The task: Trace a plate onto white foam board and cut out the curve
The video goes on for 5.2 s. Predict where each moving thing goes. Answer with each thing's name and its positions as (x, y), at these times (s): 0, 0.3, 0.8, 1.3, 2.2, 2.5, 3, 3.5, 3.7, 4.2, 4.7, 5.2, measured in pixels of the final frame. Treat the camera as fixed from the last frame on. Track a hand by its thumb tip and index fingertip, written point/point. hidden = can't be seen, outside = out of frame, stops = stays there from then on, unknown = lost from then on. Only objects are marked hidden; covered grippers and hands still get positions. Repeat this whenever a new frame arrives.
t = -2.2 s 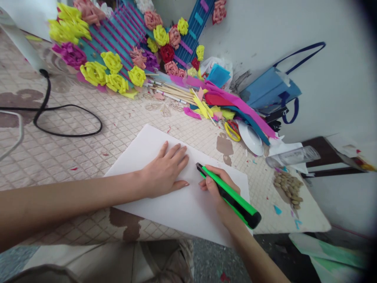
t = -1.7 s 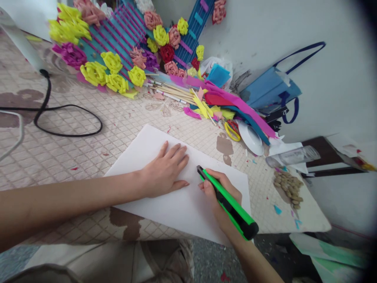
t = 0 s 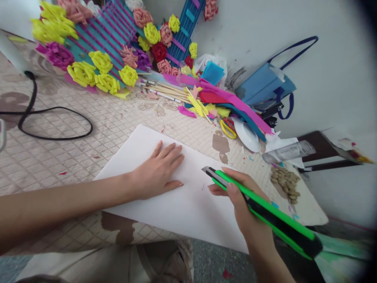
green and black utility knife: (259, 208) (239, 176) (222, 162) (219, 163) (218, 163) (217, 161) (217, 158) (219, 160) (221, 161) (224, 165) (229, 169) (238, 177)
white foam board: (176, 189) (171, 181) (169, 170) stops
left hand: (182, 183)/(183, 158) (174, 174)/(181, 152) (173, 178)/(181, 172) (169, 181)/(178, 173) stops
right hand: (226, 183)/(223, 171) (215, 170)/(212, 161) (201, 159)/(195, 152) (198, 159)/(192, 153) (197, 158)/(191, 154) (196, 158)/(190, 154) (197, 159)/(189, 154) (198, 161)/(191, 156) (199, 161)/(193, 156) (202, 163)/(195, 158) (207, 168)/(200, 163) (216, 173)/(208, 168)

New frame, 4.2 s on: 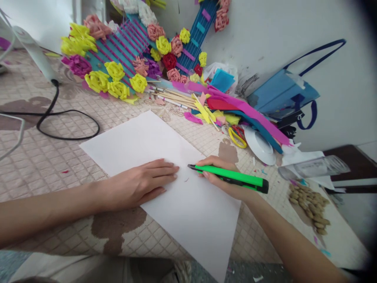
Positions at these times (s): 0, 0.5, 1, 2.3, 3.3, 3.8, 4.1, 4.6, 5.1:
green and black utility knife: (229, 177) (235, 182) (246, 193) (264, 204) (267, 222) (239, 223) (248, 244) (205, 259) (206, 264)
white foam board: (167, 178) (167, 178) (167, 178) (167, 178) (181, 180) (189, 176) (183, 177) (159, 165) (157, 166)
left hand: (165, 189)/(181, 180) (165, 189)/(180, 180) (165, 190)/(179, 180) (165, 190)/(181, 179) (161, 225)/(181, 208) (147, 190)/(170, 189) (144, 186)/(161, 176) (131, 157)/(146, 148) (155, 222)/(171, 183)
right hand: (205, 173)/(197, 166) (210, 178)/(202, 172) (220, 186)/(211, 179) (234, 196)/(226, 190) (237, 206)/(231, 199) (227, 219)/(227, 207) (222, 222)/(221, 208) (185, 218)/(185, 201) (184, 223)/(185, 204)

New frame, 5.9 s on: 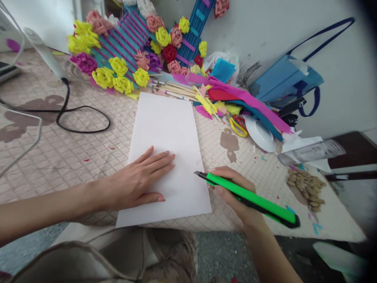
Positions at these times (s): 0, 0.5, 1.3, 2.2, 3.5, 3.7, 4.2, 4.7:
green and black utility knife: (246, 198) (234, 192) (230, 192) (231, 191) (231, 197) (232, 198) (233, 200) (238, 206)
left hand: (164, 197)/(176, 167) (166, 222)/(179, 210) (166, 222)/(182, 209) (165, 193)/(180, 180) (166, 194)/(183, 170) stops
right hand: (216, 187)/(213, 174) (207, 189)/(199, 182) (205, 188)/(196, 182) (205, 187)/(196, 180) (203, 188)/(193, 182) (205, 190)/(194, 183) (207, 192)/(196, 186) (212, 196)/(200, 188)

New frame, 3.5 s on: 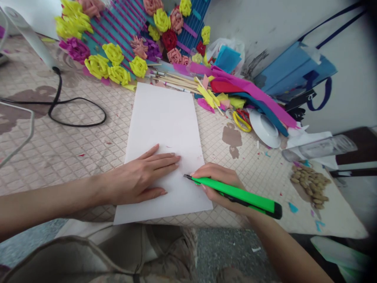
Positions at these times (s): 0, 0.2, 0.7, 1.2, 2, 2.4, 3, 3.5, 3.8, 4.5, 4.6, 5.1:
green and black utility knife: (233, 195) (234, 197) (236, 198) (241, 204) (254, 215) (259, 188) (261, 195) (265, 205) (267, 214) (269, 192) (269, 189) (276, 182)
white foam board: (164, 144) (164, 144) (164, 144) (164, 144) (163, 145) (162, 144) (162, 143) (162, 143) (162, 143) (161, 139) (161, 139) (170, 149)
left hand: (165, 191)/(183, 166) (165, 191)/(183, 169) (165, 191)/(183, 169) (166, 190)/(183, 169) (167, 189)/(184, 169) (178, 202)/(193, 174) (187, 193)/(200, 166) (188, 192)/(199, 166) unknown
right hand: (204, 185)/(193, 179) (206, 187)/(194, 180) (208, 190)/(197, 183) (213, 193)/(201, 185) (220, 200)/(209, 190) (229, 185)/(219, 178) (230, 187)/(221, 179) (234, 191)/(226, 184) (234, 195)/(229, 185) (239, 180)/(233, 172) (239, 178)/(233, 170) (249, 176)/(241, 169)

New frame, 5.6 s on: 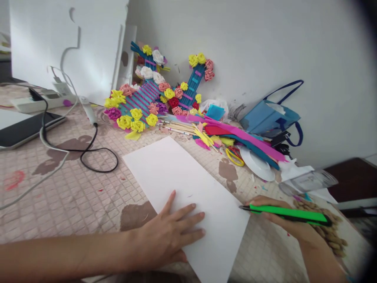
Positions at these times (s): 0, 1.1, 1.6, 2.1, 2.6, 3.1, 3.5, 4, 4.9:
green and black utility knife: (286, 215) (310, 246) (270, 205) (226, 169) (233, 173) (233, 172) stops
white foam board: (183, 193) (189, 197) (187, 201) (147, 215) (159, 208) stops
left hand: (189, 264)/(206, 236) (177, 213)/(187, 190) (132, 209)/(136, 183) (134, 198)/(140, 188) (194, 204)/(203, 192) (196, 204)/(207, 191) stops
right hand: (262, 215)/(255, 203) (282, 223)/(276, 214) (251, 189)/(249, 184) (212, 164)/(210, 159) (218, 168)/(215, 163) stops

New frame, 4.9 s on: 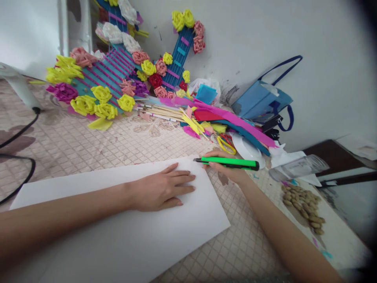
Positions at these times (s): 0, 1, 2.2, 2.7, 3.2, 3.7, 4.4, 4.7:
green and black utility knife: (227, 163) (224, 162) (230, 175) (233, 180) (238, 188) (242, 197) (246, 206) (250, 211)
right hand: (210, 164)/(204, 157) (206, 164)/(200, 158) (211, 171)/(206, 164) (214, 175)/(209, 168) (217, 179)/(212, 171) (220, 185)/(217, 177) (223, 191)/(220, 184) (224, 194)/(222, 187)

